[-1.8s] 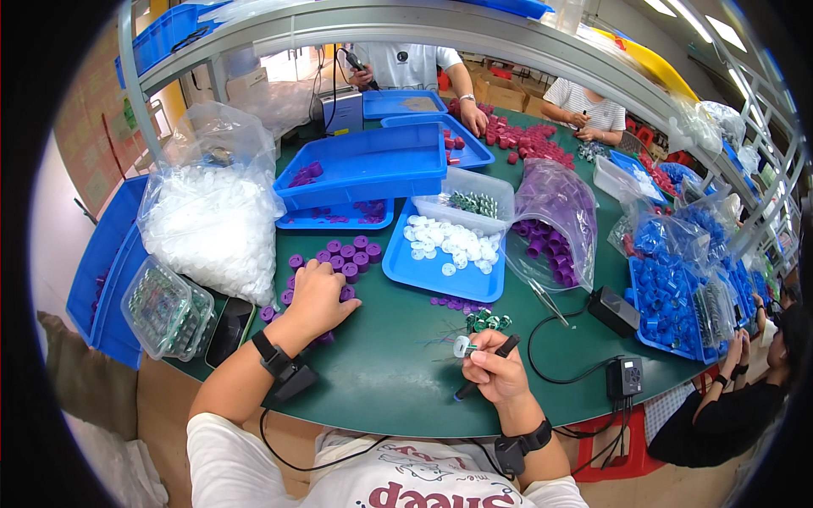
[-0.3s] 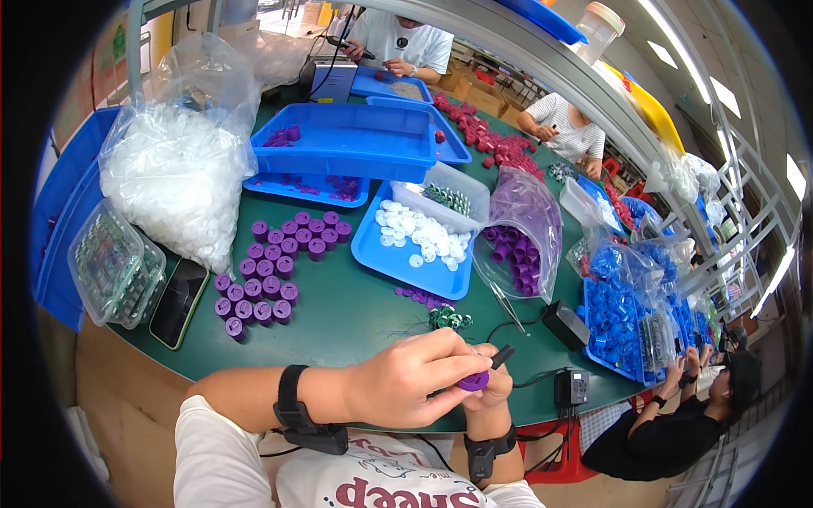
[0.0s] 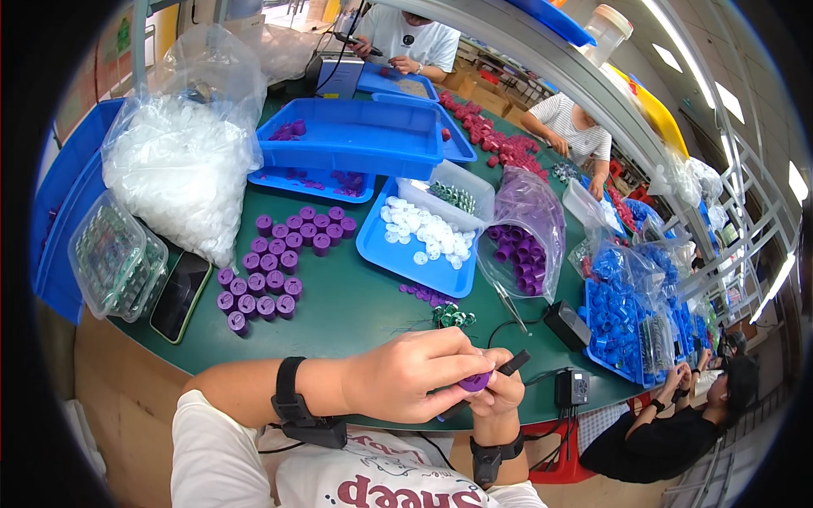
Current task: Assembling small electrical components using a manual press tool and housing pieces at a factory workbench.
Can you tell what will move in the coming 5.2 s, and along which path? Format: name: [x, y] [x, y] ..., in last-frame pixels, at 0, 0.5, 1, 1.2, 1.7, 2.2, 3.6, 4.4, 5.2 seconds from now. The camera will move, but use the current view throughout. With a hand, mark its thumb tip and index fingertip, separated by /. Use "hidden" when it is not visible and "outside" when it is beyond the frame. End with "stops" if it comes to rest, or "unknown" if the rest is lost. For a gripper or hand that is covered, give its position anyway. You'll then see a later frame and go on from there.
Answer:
black rod-shaped press tool: [493, 377] [497, 370] [471, 371] [461, 371] [437, 371] [415, 347] [383, 350] [509, 331] [466, 339]
purple cylindrical housing: [474, 378] [474, 376] [469, 366] [476, 367] [408, 352] [383, 353] [377, 356] [355, 176] hidden
left hand: [470, 388]/[488, 365] [475, 380]/[485, 363] [469, 373]/[473, 347] [477, 379]/[479, 353] [414, 365]/[411, 344] [385, 365]/[386, 347] [389, 366]/[387, 347] [361, 173]/[356, 185] [395, 235]/[399, 222]
right hand: [493, 372]/[482, 371] [491, 369]/[469, 376] [484, 362]/[461, 358] [489, 364]/[465, 357] [416, 362]/[412, 349] [452, 315]/[424, 356] [400, 320]/[400, 350] [561, 303]/[526, 326] [455, 341]/[458, 332]

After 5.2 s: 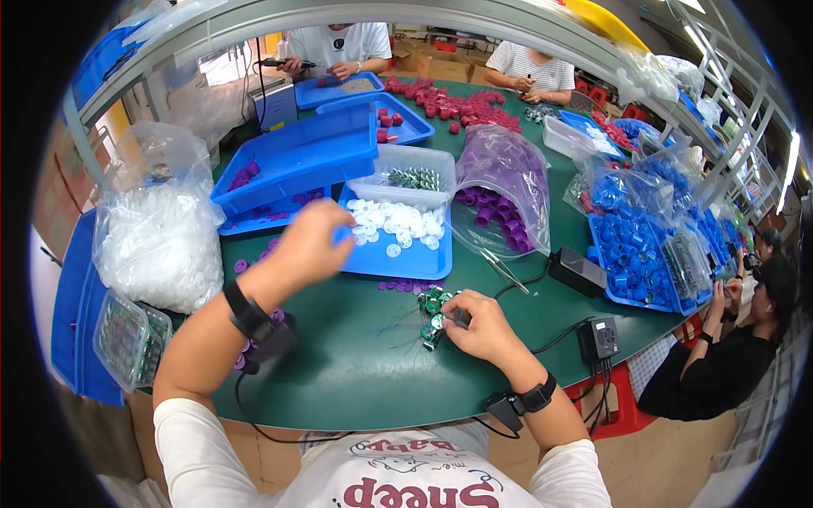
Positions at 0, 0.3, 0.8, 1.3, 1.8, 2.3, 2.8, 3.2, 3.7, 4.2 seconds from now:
black rod-shaped press tool: [457, 319] [441, 349] [467, 348] [474, 325] [450, 333] [447, 330] [432, 317] [433, 322] [428, 330] [428, 328]
white plastic disc: hidden hidden hidden [396, 303] [408, 321] [390, 314] [386, 310] stops
small green wired circuit board: hidden hidden hidden [439, 304] [416, 322] [407, 317] [395, 314] [395, 308] [393, 319] [394, 310]
left hand: [349, 239]/[349, 225] [374, 275]/[375, 260] [391, 254]/[386, 243] [403, 310]/[415, 298] [407, 317]/[412, 322] [390, 318]/[395, 306] [379, 317]/[386, 301] [378, 315]/[380, 301] stops
right hand: [446, 324]/[448, 313] [434, 357]/[433, 340] [455, 355]/[452, 343] [447, 305]/[449, 306] [416, 329]/[423, 324] [422, 307]/[417, 310] [401, 320]/[404, 317] [399, 313]/[401, 313] [397, 325]/[395, 310] [404, 310]/[402, 311]

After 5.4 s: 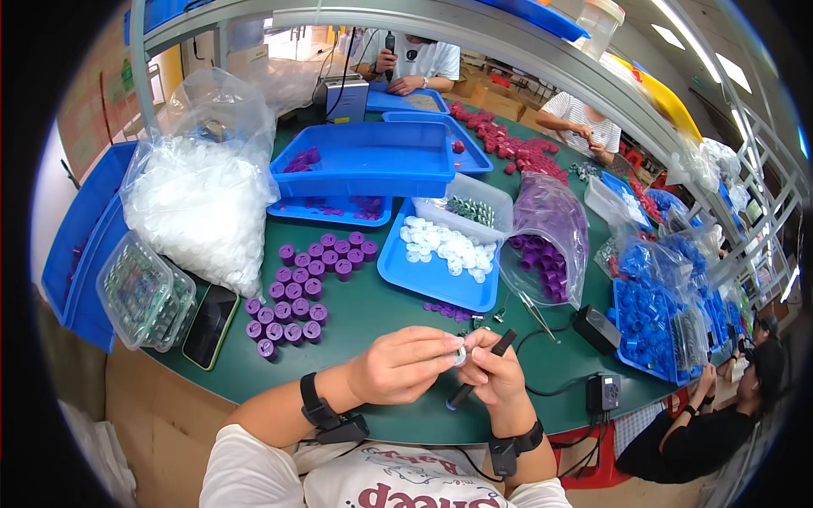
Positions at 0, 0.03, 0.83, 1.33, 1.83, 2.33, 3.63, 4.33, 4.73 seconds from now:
black rod-shaped press tool: [481, 370] [481, 371] [468, 380] [472, 385] [484, 385] [492, 387] [487, 398] [417, 359] [395, 367]
purple cylindrical housing: [311, 330] [311, 330] [311, 330] [343, 350] [446, 362] [463, 380] [453, 375] [397, 370] [392, 373]
small green wired circuit board: [464, 353] [464, 356] [458, 362] [460, 371] [463, 369] hidden hidden [398, 369] [398, 366]
left hand: [438, 359]/[454, 354] [438, 362]/[455, 358] [318, 341]/[302, 324] [351, 361]/[353, 338] [433, 380]/[448, 345] [466, 396]/[478, 364] [455, 384]/[459, 361] [399, 382]/[397, 362] [397, 385]/[395, 366]
right hand: [476, 350]/[468, 343] [479, 351]/[470, 347] [473, 362]/[466, 357] [475, 372]/[468, 366] [472, 376]/[466, 371] [485, 381]/[474, 377] [478, 379]/[467, 377] [437, 333]/[428, 366] [407, 340]/[415, 365]

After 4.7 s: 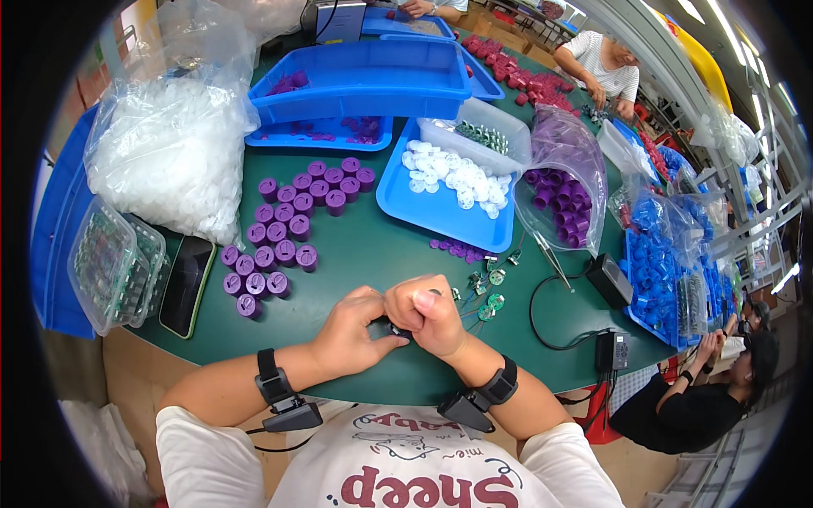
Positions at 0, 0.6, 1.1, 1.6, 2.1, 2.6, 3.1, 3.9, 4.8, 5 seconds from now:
black rod-shaped press tool: [401, 328] [413, 326] [430, 307] [524, 288] [457, 289] [459, 293] [522, 276] [509, 298] [511, 330] [493, 338]
purple cylindrical housing: [395, 330] [400, 328] [397, 318] [376, 260] hidden hidden hidden hidden hidden hidden
white plastic disc: hidden hidden hidden hidden hidden hidden [429, 184] [453, 272] [490, 310] [479, 323]
small green wired circuit board: hidden hidden hidden hidden hidden [444, 289] [491, 260] [463, 281] [482, 311] [482, 325]
left hand: [400, 343]/[397, 321] [401, 341]/[397, 316] [402, 328]/[394, 301] [361, 237]/[371, 251] [332, 69]/[324, 65] [414, 193]/[401, 182] [421, 202]/[426, 191] [453, 279]/[456, 266] [474, 322]/[496, 318] [456, 330]/[485, 332]
right hand: [416, 297]/[423, 323] [438, 298]/[430, 327] [463, 272]/[440, 308] [588, 249]/[547, 292] [454, 296]/[452, 279] [459, 295]/[454, 283] [495, 266]/[494, 255] [472, 282]/[475, 277] [501, 317]/[494, 285] [494, 317]/[479, 313]

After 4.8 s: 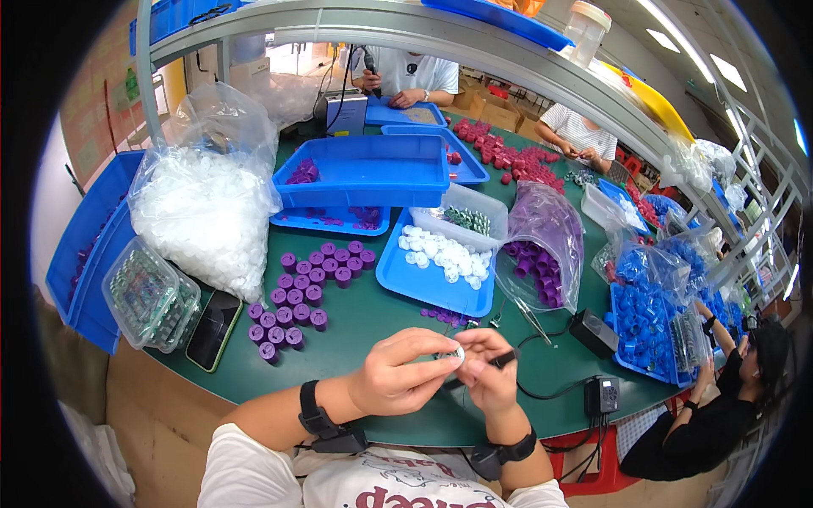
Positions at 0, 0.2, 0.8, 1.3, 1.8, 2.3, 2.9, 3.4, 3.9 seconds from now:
black rod-shaped press tool: [480, 372] [465, 380] [465, 375] [463, 376] [477, 383] [499, 374] [482, 387] [457, 367] [396, 362]
purple cylindrical housing: [318, 319] [318, 319] [359, 334] [404, 348] [441, 373] [469, 388] [444, 384] [388, 365] [391, 373]
white plastic disc: [459, 354] [451, 366] [441, 353] [427, 353] hidden hidden hidden hidden hidden
small green wired circuit board: [452, 356] [454, 367] [446, 356] [436, 356] hidden hidden hidden [389, 364] hidden
left hand: [446, 365]/[458, 357] [433, 371]/[451, 369] [328, 330]/[314, 310] [395, 364]/[406, 335] [436, 388]/[448, 359] [470, 398]/[491, 366] [455, 393]/[457, 372] [394, 382]/[395, 361] [392, 384]/[390, 370]
right hand: [470, 362]/[464, 336] [465, 362]/[453, 359] [461, 357]/[453, 354] [447, 359]/[440, 356] [463, 373]/[454, 370] [494, 379]/[475, 378] [479, 380]/[460, 388] [483, 346]/[460, 371] [410, 332]/[410, 367]

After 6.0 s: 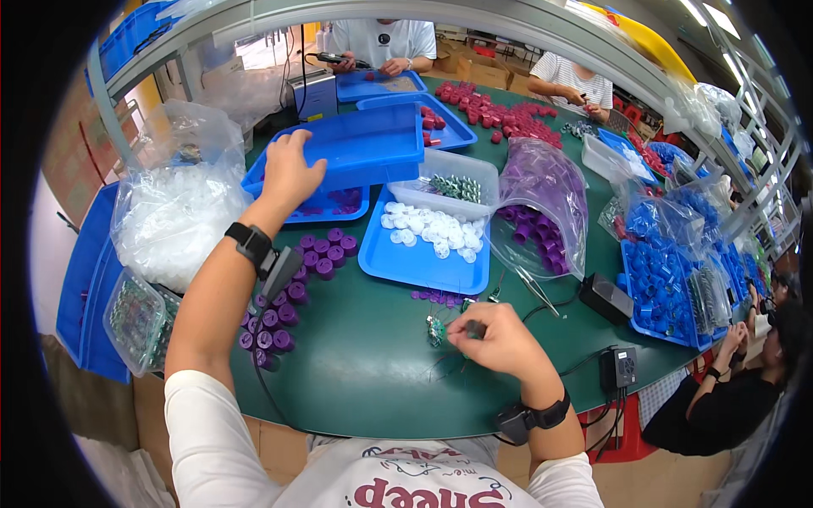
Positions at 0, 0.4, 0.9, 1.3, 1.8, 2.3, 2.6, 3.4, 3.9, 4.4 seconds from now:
black rod-shaped press tool: [475, 330] [453, 341] [459, 334] [470, 310] [457, 320] [456, 328] [460, 329] [438, 345] [454, 341] [461, 338]
white plastic disc: hidden hidden [407, 228] [408, 311] [409, 308] [398, 308] [396, 313] [403, 316] stops
small green wired circuit board: hidden [434, 319] [438, 323] [439, 311] [419, 305] [419, 314] [419, 312] [409, 318] [419, 314] [424, 316]
left hand: [320, 163]/[310, 143] [398, 242]/[396, 231] [403, 232]/[401, 220] [410, 315]/[416, 304] [407, 314]/[413, 305] [399, 313]/[403, 297] [398, 318]/[402, 302] [399, 321]/[407, 310] [403, 323]/[414, 304] [399, 317]/[410, 310]
right hand: [456, 339]/[457, 331] [448, 347]/[447, 332] [456, 336]/[453, 328] [452, 314]/[452, 315] [422, 313]/[424, 307] [427, 318]/[424, 302] [425, 316]/[425, 304] [418, 320]/[421, 315] [427, 317]/[432, 311] [430, 320]/[432, 312]

